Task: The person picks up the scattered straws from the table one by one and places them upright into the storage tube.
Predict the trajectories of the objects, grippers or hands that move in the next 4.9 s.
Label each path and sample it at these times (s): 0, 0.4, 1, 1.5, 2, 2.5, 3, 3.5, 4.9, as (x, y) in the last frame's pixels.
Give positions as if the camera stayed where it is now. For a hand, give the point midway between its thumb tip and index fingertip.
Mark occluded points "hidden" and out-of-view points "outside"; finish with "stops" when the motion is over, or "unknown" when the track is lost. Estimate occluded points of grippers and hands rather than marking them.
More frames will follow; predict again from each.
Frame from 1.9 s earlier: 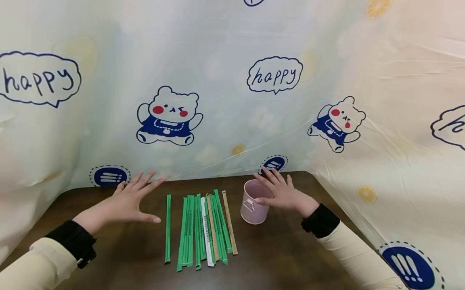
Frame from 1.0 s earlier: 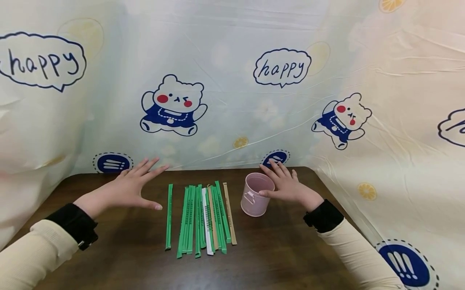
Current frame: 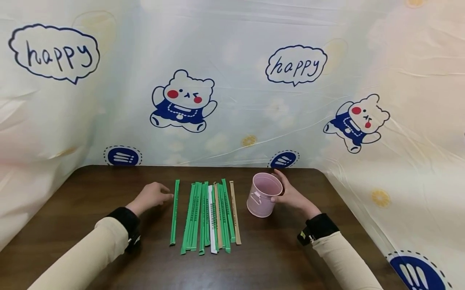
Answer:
green paper-wrapped straw: (175, 213) (175, 213) (174, 212) (172, 213) (173, 208) (176, 202) (184, 183) (200, 169) (267, 147)
left hand: (163, 196) (169, 194) (169, 196) (169, 193) (172, 187) (175, 178) (183, 159) (198, 146) (263, 126)

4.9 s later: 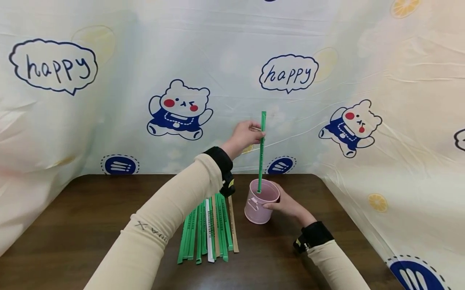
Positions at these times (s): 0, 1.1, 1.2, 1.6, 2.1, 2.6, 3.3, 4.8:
green paper-wrapped straw: (262, 152) (275, 176) (275, 178) (273, 181) (271, 181) stops
green paper-wrapped straw: (184, 233) (184, 233) (184, 233) (184, 233) (184, 233) (184, 233) (184, 233) (171, 221)
left hand: (258, 131) (273, 164) (273, 167) (271, 173) (267, 172) (239, 170) (180, 198) (180, 199)

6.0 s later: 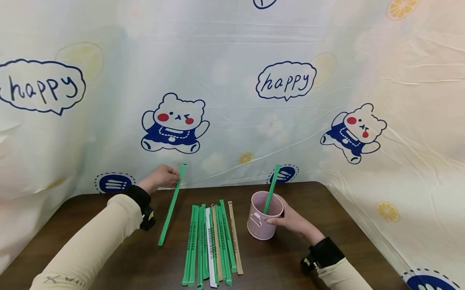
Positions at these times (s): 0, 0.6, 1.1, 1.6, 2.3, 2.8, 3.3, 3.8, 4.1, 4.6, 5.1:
green paper-wrapped straw: (172, 205) (194, 164) (218, 145) (248, 146) (266, 175) (270, 185) (270, 189) stops
left hand: (172, 179) (187, 141) (206, 125) (238, 127) (261, 156) (266, 172) (265, 179) (262, 177) (256, 176) (225, 173) (203, 190)

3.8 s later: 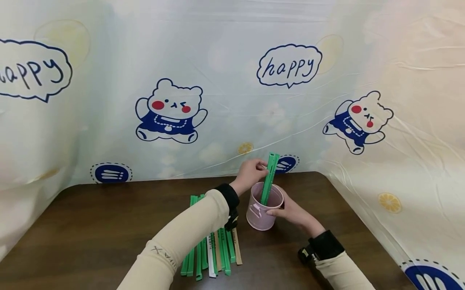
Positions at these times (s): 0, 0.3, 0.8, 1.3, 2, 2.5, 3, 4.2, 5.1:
green paper-wrapped straw: (185, 265) (185, 265) (185, 265) (185, 265) (185, 265) (173, 232) (170, 231) (192, 172) (245, 140)
left hand: (262, 169) (256, 168) (224, 164) (201, 182) (181, 204) (180, 204) (175, 202) (187, 141) (231, 112)

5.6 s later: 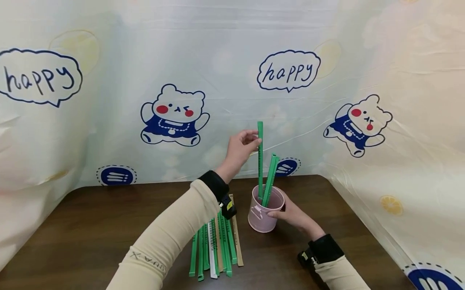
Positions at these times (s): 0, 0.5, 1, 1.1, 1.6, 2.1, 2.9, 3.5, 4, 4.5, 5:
green paper-wrapped straw: (261, 162) (262, 174) (262, 179) stops
green paper-wrapped straw: (194, 252) (194, 252) (194, 252) (194, 252) (194, 252) (194, 252) (194, 252) (182, 233) (183, 234) (193, 212) (208, 178)
left hand: (254, 136) (258, 156) (257, 165) (257, 166) (257, 169) (229, 168) (191, 202) (186, 209) (186, 206) (191, 185) (202, 149)

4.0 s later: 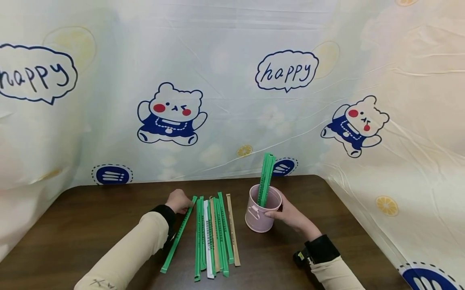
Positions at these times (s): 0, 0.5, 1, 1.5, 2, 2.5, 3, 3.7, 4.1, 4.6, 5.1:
green paper-wrapped straw: (179, 234) (190, 212) (205, 178) (238, 146) (258, 155) (261, 174) (260, 179) stops
left hand: (183, 206) (189, 185) (200, 149) (226, 119) (250, 129) (256, 154) (254, 165) (249, 165) (233, 163) (204, 183) (189, 206)

